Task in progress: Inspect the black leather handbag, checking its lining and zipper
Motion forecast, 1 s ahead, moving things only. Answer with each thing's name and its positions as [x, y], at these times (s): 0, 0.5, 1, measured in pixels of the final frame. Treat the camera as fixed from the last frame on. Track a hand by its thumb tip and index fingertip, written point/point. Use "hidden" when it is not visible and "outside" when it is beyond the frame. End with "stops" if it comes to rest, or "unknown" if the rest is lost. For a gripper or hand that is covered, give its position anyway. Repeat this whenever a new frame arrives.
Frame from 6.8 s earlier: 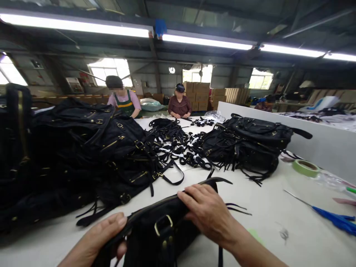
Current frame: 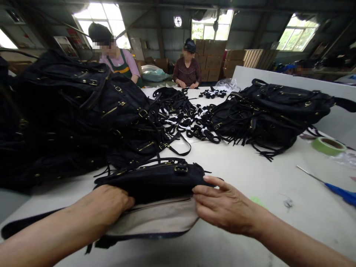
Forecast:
black leather handbag with beige lining: [156, 202] [156, 198] [159, 213]
right hand: [200, 206]/[204, 215] [182, 223]/[181, 213] [179, 234]/[187, 238]

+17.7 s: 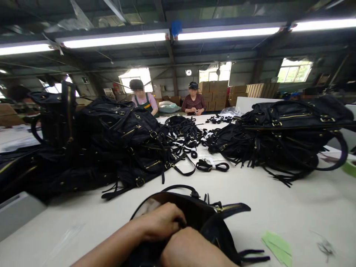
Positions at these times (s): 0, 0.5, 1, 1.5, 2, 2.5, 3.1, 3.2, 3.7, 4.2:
black leather handbag with beige lining: [186, 230] [181, 242] [170, 257] [170, 257] [170, 257] [170, 257] [170, 257] [170, 257] [175, 260] [175, 255]
bundled black strap with gold clasp and white wrap: [159, 212] [170, 231] [164, 233] [168, 235] [169, 235] [170, 235] [172, 234] [171, 236] [173, 238] [176, 236]
left hand: [178, 232]/[188, 233] [179, 226]/[181, 227] [170, 226]/[172, 232] [170, 229]/[171, 231] [171, 229]/[172, 230] [172, 227]/[171, 228] [175, 226]/[170, 230] [170, 220]/[167, 226] [156, 213]/[152, 224] [149, 217]/[145, 224]
right hand: outside/[158, 254] outside [185, 240]/[183, 250] [185, 226]/[183, 236] [183, 227]/[181, 236] [182, 226]/[179, 235] [179, 226]/[180, 228] [181, 227]/[181, 228] [178, 215]/[179, 219] [201, 221]/[193, 229]

